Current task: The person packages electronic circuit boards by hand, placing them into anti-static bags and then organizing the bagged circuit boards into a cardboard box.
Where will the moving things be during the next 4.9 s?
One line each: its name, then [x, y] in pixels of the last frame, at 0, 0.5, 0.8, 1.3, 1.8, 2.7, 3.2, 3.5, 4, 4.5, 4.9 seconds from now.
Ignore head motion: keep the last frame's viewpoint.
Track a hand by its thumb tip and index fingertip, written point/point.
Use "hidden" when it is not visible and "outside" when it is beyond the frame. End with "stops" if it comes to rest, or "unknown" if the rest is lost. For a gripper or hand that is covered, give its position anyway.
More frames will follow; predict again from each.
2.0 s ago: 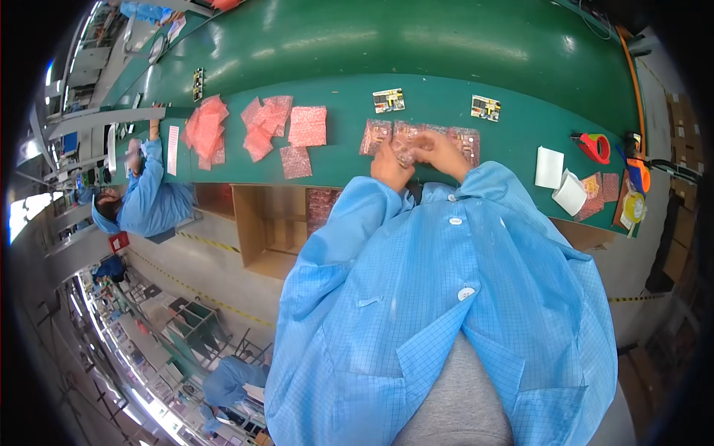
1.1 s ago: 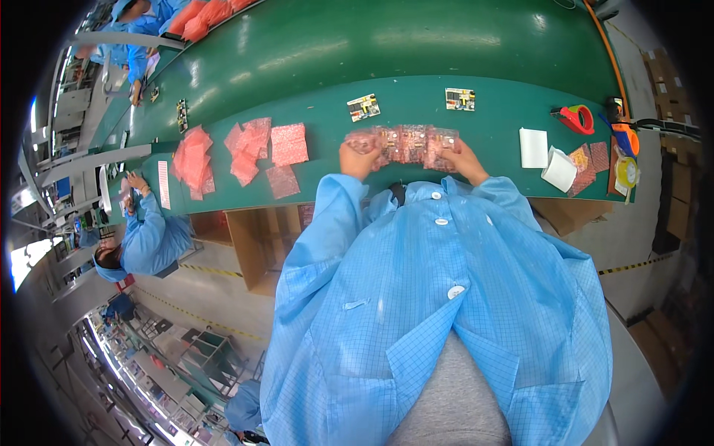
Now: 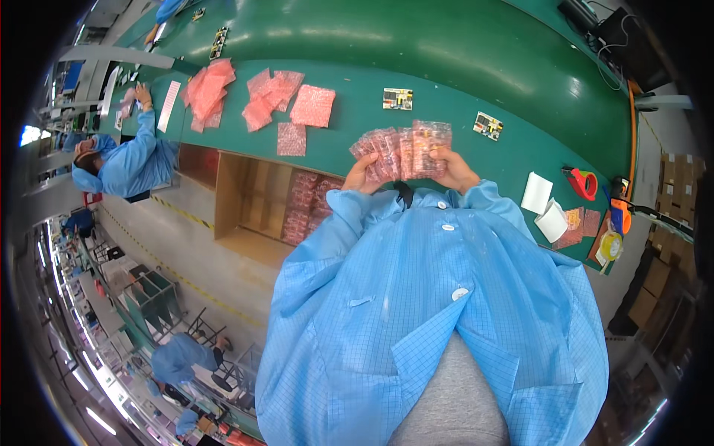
bunch of circuit boards in pink bags: [402, 152] [425, 206] [446, 249] [408, 270] [316, 240] [278, 185] stops
circuit board: [488, 126] [488, 126] [488, 126] [488, 126] [488, 126] [488, 126] [488, 126] [488, 126] [488, 126] [487, 129] [476, 140]
pink bubble bag: [312, 105] [312, 105] [312, 105] [312, 105] [312, 105] [312, 105] [312, 105] [312, 105] [312, 105] [310, 105] [393, 151]
left hand: [375, 155]/[384, 145] [413, 217]/[409, 185] [429, 262]/[423, 223] [405, 283]/[394, 243] [318, 243]/[315, 228] [284, 187]/[283, 194] [294, 187]/[285, 196] [304, 199]/[299, 197] [334, 137]/[324, 128] [317, 123]/[313, 121] [389, 172]/[389, 164]
right hand: [428, 154]/[415, 143] [440, 220]/[452, 183] [458, 263]/[465, 218] [427, 281]/[429, 226] [324, 226]/[341, 203] [291, 181]/[288, 166] [287, 183]/[285, 169] [318, 207]/[314, 205] [458, 142]/[470, 130] [487, 147]/[502, 121] [469, 159]/[482, 139]

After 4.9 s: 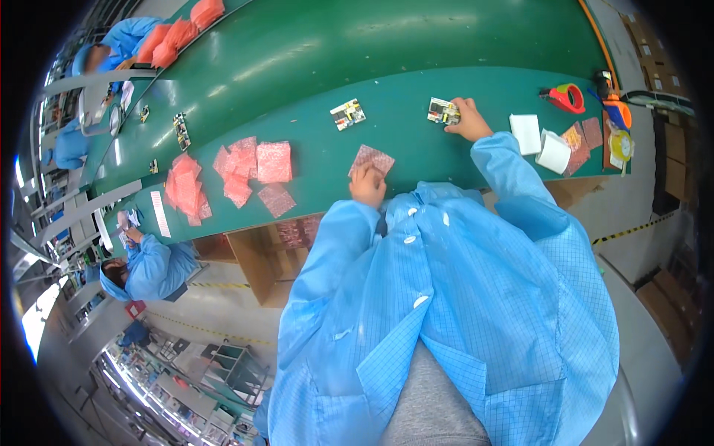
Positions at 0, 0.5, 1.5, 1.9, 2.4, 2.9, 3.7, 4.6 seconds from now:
circuit board: [444, 111] [441, 140] [412, 174] [406, 184] [416, 145] [423, 143] [407, 160] [395, 167]
pink bubble bag: [371, 163] [373, 167] hidden hidden [373, 173] [391, 169] [379, 167] [379, 177]
left hand: [379, 181]/[376, 174] [379, 182]/[370, 156] [372, 178]/[365, 168] [361, 174]/[355, 166] [365, 160]/[365, 157] [390, 168]/[389, 161] [390, 168]/[387, 166] [383, 176]/[382, 174]
right hand: [447, 131]/[451, 106] [445, 151]/[452, 137] [435, 198]/[426, 141] [431, 205]/[420, 151] [423, 153]/[426, 137] [434, 152]/[437, 137] [421, 166]/[420, 151] [408, 168]/[409, 156]

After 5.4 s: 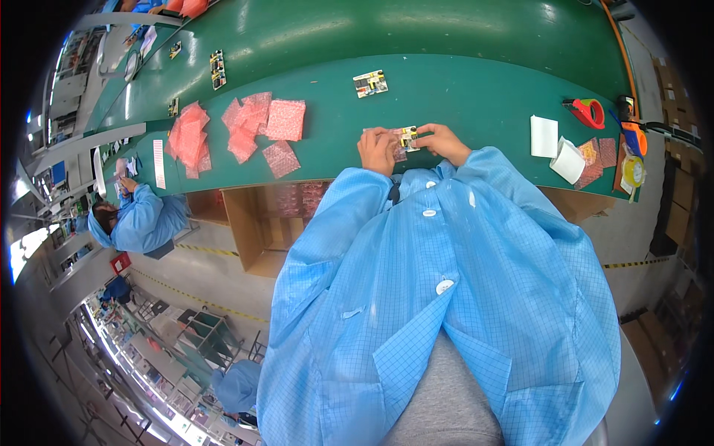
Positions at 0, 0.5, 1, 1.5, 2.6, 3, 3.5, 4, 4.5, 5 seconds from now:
circuit board: [403, 139] [400, 137] [396, 131] [373, 137] [363, 129] [341, 130] [329, 121] stops
circuit board: [369, 84] [369, 84] [369, 84] [369, 84] [369, 84] [369, 84] [375, 84] [385, 93] [451, 128] [446, 128]
pink bubble bag: [386, 145] [390, 141] [393, 132] [369, 139] [360, 130] [339, 131] [329, 121] stops
pink bubble bag: [286, 119] [286, 119] [286, 119] [286, 119] [286, 119] [286, 119] [286, 119] [287, 112] [393, 134] [393, 137]
left hand: [392, 142]/[392, 138] [393, 142]/[393, 139] [389, 129]/[380, 117] [354, 138]/[374, 128] [361, 135]/[383, 126] [340, 126]/[358, 112] [304, 125]/[295, 128] [308, 125]/[302, 124] [399, 147]/[399, 134] [400, 140]/[398, 139]
right hand: [415, 146]/[417, 133] [412, 144]/[413, 133] [411, 140]/[409, 127] [394, 137]/[387, 129] [375, 131]/[377, 122] [351, 124]/[347, 116] [387, 94]/[377, 61] [401, 110]/[398, 83] [452, 143]/[461, 124] [452, 139]/[456, 130]

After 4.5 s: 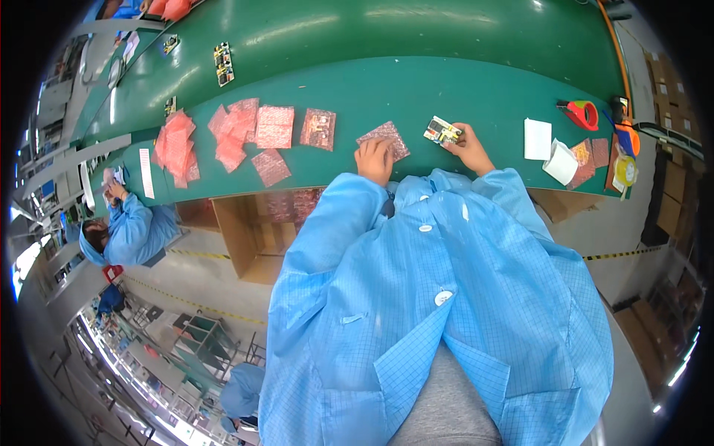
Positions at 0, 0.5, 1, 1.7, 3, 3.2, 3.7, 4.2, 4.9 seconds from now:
circuit board: [443, 132] [438, 132] [410, 142] [408, 143] [393, 136] [389, 141] [388, 144] [389, 149] [364, 141]
pink bubble bag: [384, 142] [384, 143] [380, 147] [378, 146] [384, 139] [383, 142] [385, 145] [387, 149] [363, 142]
left hand: [391, 153]/[391, 141] [391, 145]/[389, 144] [391, 152]/[388, 151] [391, 151]/[388, 147] [387, 146]/[387, 142] [388, 145]/[387, 141] [353, 140]/[363, 130] [391, 146]/[398, 141] [359, 147]/[378, 154]
right hand: [444, 147]/[453, 127] [444, 143]/[448, 134] [423, 153]/[420, 138] [422, 151]/[418, 137] [406, 144]/[410, 124] [402, 149]/[405, 124] [407, 146]/[403, 127] [405, 154]/[394, 136] [380, 133]/[371, 132]

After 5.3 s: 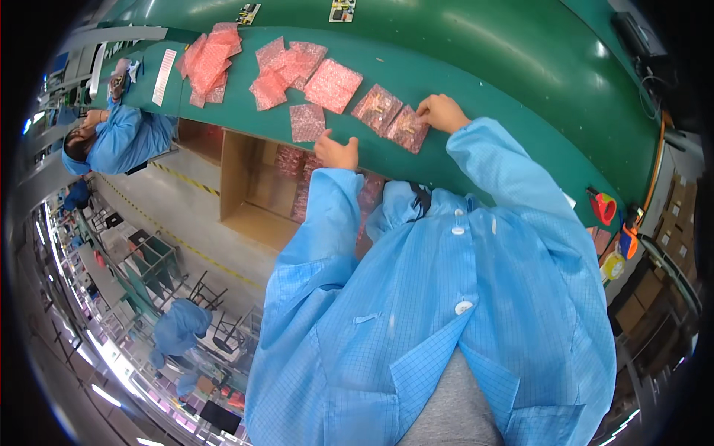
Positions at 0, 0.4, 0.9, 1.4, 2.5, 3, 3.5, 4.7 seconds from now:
pink bubble bag: [307, 123] [307, 123] [307, 123] [307, 123] [307, 123] [307, 123] [301, 116] [439, 158]
circuit board: [341, 12] [341, 12] [330, 5] [427, 66] [479, 202] [502, 188] [497, 189] [495, 199]
circuit board: outside outside outside [417, 40] [462, 178] [465, 129] [459, 110] [459, 110]
left hand: [353, 137]/[326, 133] [360, 135]/[308, 129] unknown
right hand: [425, 117]/[420, 113] [389, 50]/[397, 42] [340, 24]/[378, 11] [434, 90]/[449, 67] [461, 191]/[469, 170] [476, 185]/[495, 170] [487, 179]/[491, 176] [480, 192]/[481, 186]

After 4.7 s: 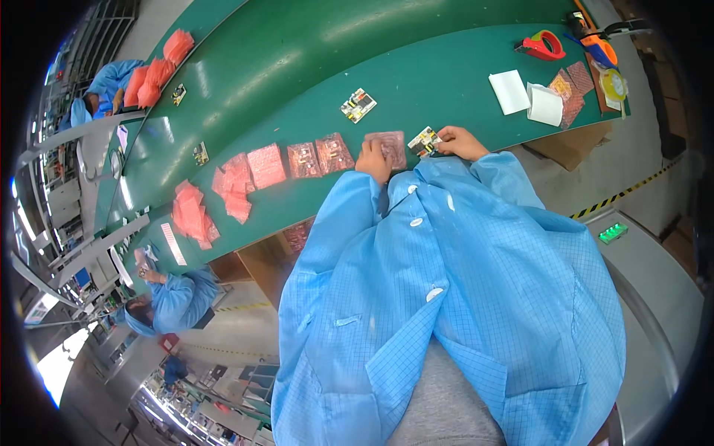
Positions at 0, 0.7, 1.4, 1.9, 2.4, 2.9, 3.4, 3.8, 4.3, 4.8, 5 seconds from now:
pink bubble bag: [386, 149] [383, 152] [384, 151] [382, 151] [384, 147] [378, 143] [376, 137] [379, 138] [374, 144] [377, 146] [371, 153]
circuit board: [424, 143] [418, 132] [409, 135] [409, 143] [403, 138] [396, 135] [390, 131] [383, 137] [376, 143] [377, 146] [371, 153]
left hand: [389, 154]/[383, 147] [397, 152]/[392, 148] [390, 150]/[389, 149] [390, 152]/[391, 150] [385, 149]/[385, 147] [383, 147]/[384, 143] [385, 144]/[383, 141] [387, 142]/[384, 138] [363, 144]/[371, 141] [336, 169]/[331, 170] [289, 172]/[277, 173]
right hand: [436, 145]/[436, 139] [432, 140]/[431, 128] [424, 143]/[423, 129] [424, 145]/[421, 135] [417, 145]/[412, 132] [409, 141]/[408, 131] [402, 138]/[400, 126] [398, 142]/[397, 124] [393, 143]/[387, 128] [381, 132]/[377, 132] [371, 136]/[370, 134]

